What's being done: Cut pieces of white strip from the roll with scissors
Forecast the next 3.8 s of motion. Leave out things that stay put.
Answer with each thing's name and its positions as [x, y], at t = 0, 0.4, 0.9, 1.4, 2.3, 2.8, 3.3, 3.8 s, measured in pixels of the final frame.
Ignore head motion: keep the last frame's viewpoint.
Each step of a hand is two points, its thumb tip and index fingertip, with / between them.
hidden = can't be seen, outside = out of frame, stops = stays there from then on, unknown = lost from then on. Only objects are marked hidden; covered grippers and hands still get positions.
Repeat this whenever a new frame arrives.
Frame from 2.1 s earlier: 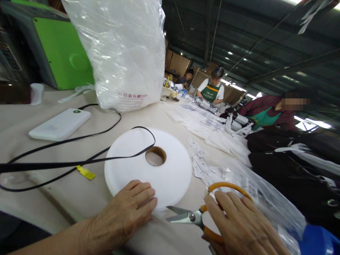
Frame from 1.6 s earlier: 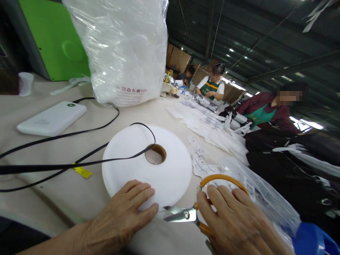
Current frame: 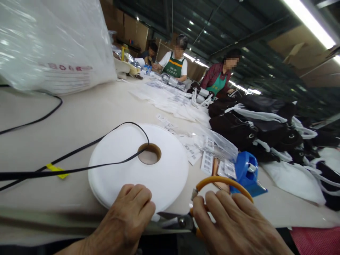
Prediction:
orange-handled scissors: hidden [184, 215] [168, 200] [169, 191] [175, 185] [179, 189] [186, 182] [179, 200]
roll of white strip: [140, 167] [142, 166] [141, 166] [143, 163] [150, 165] [151, 165] [153, 169] [154, 169]
left hand: [144, 209]/[151, 220] [141, 208]/[149, 219] [141, 209]/[149, 219] [138, 213]/[148, 220] [146, 214]/[152, 220] [144, 218]/[151, 225] [140, 229]/[149, 241] [145, 224]/[150, 234]

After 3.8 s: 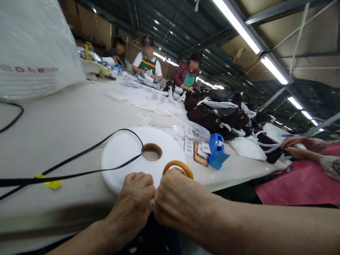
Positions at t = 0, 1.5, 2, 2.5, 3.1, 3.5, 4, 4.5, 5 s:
orange-handled scissors: [171, 167] hidden hidden [153, 104] [159, 104] [155, 101] [153, 102] [150, 106] [149, 104]
roll of white strip: [145, 163] [143, 134] stops
bundle of white strips: hidden hidden [127, 129] [132, 114] [132, 110] [135, 110] [133, 111] [131, 114] [131, 113]

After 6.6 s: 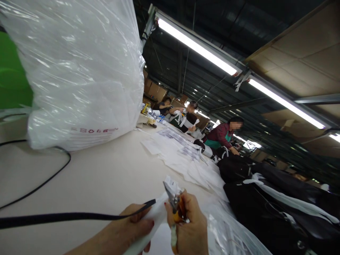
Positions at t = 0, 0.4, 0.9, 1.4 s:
orange-handled scissors: [175, 209] [163, 213] [172, 213] [164, 215]
bundle of white strips: [153, 220] [147, 228] [149, 221] [149, 225]
left hand: [157, 219]/[154, 221] [155, 221]/[151, 226] [154, 226]/[158, 225] [155, 228]/[158, 227]
right hand: [172, 208]/[173, 204] [166, 220]/[163, 213] [165, 207]/[167, 208] [162, 221]/[162, 213]

